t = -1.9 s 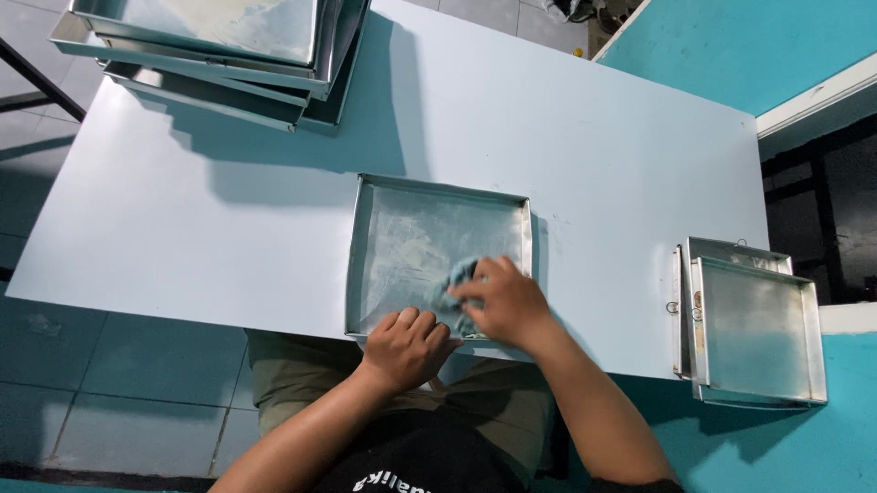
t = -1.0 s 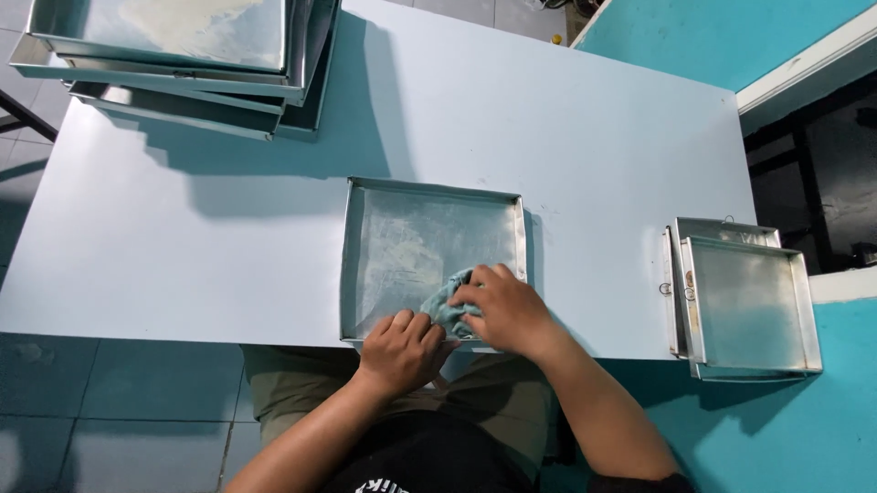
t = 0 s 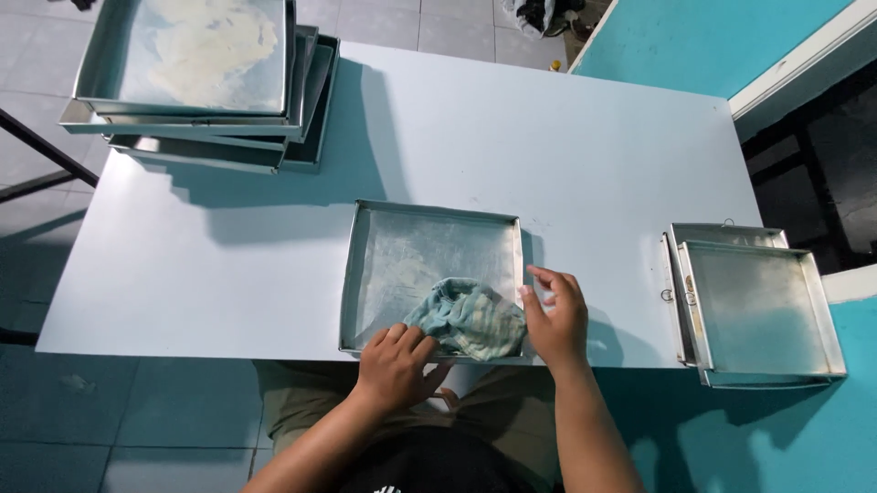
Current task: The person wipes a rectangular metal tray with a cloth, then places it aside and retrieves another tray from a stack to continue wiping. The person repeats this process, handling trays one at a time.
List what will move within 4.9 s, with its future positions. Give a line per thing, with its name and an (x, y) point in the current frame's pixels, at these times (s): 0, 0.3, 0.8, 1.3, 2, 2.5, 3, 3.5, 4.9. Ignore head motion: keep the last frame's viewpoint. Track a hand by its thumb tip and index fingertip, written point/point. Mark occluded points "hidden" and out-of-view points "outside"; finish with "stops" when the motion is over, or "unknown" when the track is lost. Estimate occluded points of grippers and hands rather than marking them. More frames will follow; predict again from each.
blue-green cloth: (469, 319) (472, 316) (457, 313) (472, 318) (450, 314) (397, 317) (454, 317) (410, 325) (413, 306)
left hand: (451, 357)/(425, 352) (482, 366)/(488, 326) (459, 330)/(473, 306) (481, 346)/(496, 317) (461, 335)/(476, 309) (398, 350)/(401, 312) (475, 354)/(489, 322) (423, 366)/(410, 322) (440, 315)/(413, 280)

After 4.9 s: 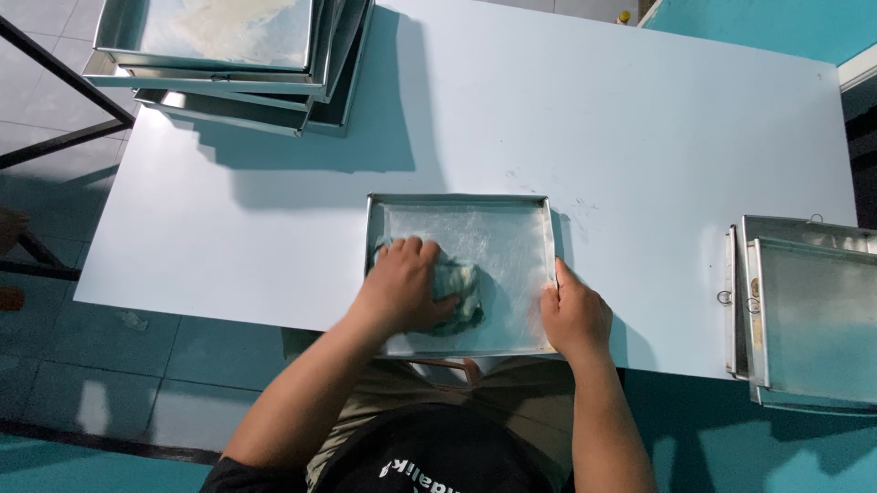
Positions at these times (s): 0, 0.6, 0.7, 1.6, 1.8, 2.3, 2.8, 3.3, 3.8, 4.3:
blue-green cloth: (432, 288) (434, 267) (435, 263) (440, 244) (441, 278) (435, 249) (448, 318) (487, 288) (433, 271) (500, 296)
left hand: (458, 302)/(433, 261) (441, 275)/(421, 239) (447, 271)/(425, 233) (451, 259)/(431, 221) (453, 305)/(436, 263) (436, 260)/(421, 220) (451, 354)/(446, 305) (507, 320)/(502, 278) (412, 278)/(416, 248) (500, 320)/(515, 287)

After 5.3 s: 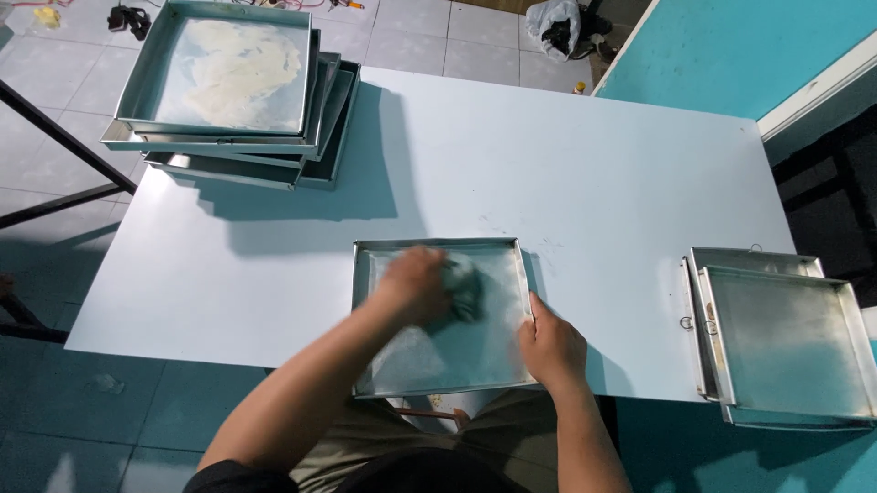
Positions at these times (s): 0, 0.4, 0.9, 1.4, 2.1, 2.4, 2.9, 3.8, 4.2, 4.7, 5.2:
blue-green cloth: (443, 290) (454, 288) (415, 281) (490, 318) (496, 302) (437, 296) (493, 299) (463, 340) (439, 269) (459, 300) (482, 285)
left hand: (444, 304)/(437, 273) (478, 314)/(473, 276) (407, 300)/(397, 266) (501, 347)/(502, 311) (504, 333)/(511, 302) (431, 307)/(426, 281) (503, 331)/(509, 297) (471, 360)/(478, 331) (440, 282)/(437, 258) (458, 318)/(455, 293) (500, 304)/(502, 278)
right hand: (528, 322)/(532, 300) (531, 322)/(534, 297) (528, 319)/(532, 297) (535, 326)/(536, 296) (534, 330)/(533, 325) (529, 324)/(532, 301) stops

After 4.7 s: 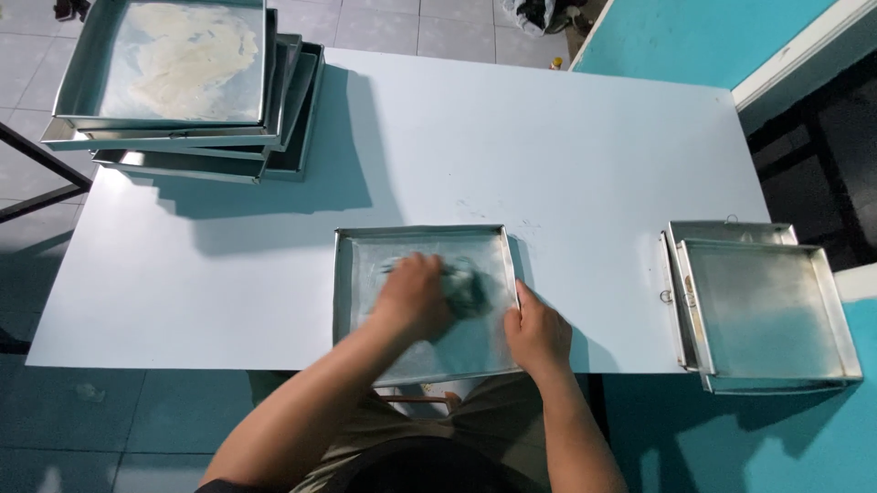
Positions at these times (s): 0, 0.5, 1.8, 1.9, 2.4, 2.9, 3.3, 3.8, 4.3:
rectangular metal tray: (428, 304) (424, 303) (430, 292) (435, 290) (432, 292) (430, 285) stops
blue-green cloth: (440, 289) (464, 272) (476, 309) (464, 306) (464, 306) (415, 271) (393, 284) (430, 260) (378, 297)
left hand: (439, 308)/(435, 281) (482, 291)/(482, 264) (472, 344)/(477, 291) (444, 317)/(436, 266) (350, 313)/(340, 277) (345, 309)/(345, 280) stops
right hand: (515, 308)/(517, 288) (514, 315)/(514, 288) (524, 319)/(523, 283) (521, 315)/(523, 282) (486, 324)/(481, 279) (404, 286)/(400, 246) (401, 307)/(393, 269) (415, 258)/(427, 234) (373, 317)/(364, 281)

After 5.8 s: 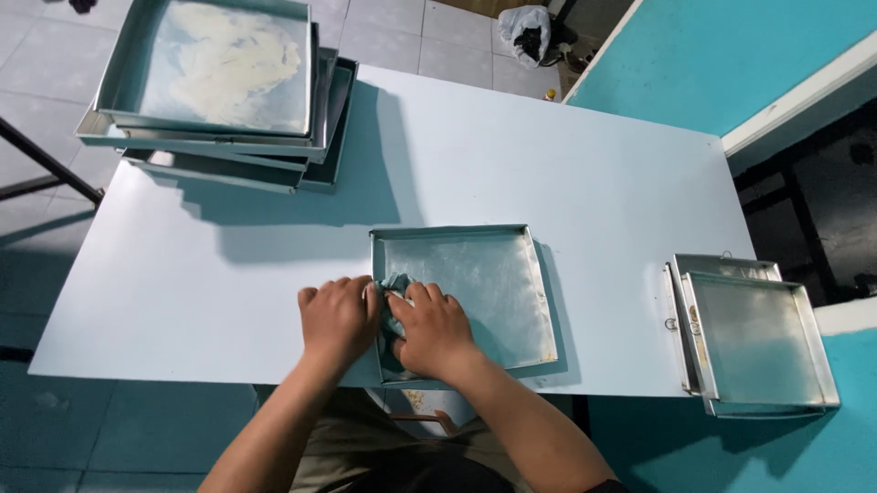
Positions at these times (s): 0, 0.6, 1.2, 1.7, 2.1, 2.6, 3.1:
blue-green cloth: (399, 320) (414, 330) (468, 306) (478, 313) (462, 308) (491, 316) (420, 318)
left hand: (375, 290)/(371, 287) (370, 262)/(364, 263) (368, 266)/(363, 267) (367, 266)/(361, 267) (368, 265)/(364, 266) (368, 264)/(364, 270) (374, 260)/(367, 271)
right hand: (402, 340)/(393, 303) (426, 360)/(411, 334) (452, 333)/(464, 296) (470, 326)/(475, 297) (445, 324)/(459, 298) (481, 328)/(490, 303) (409, 345)/(417, 318)

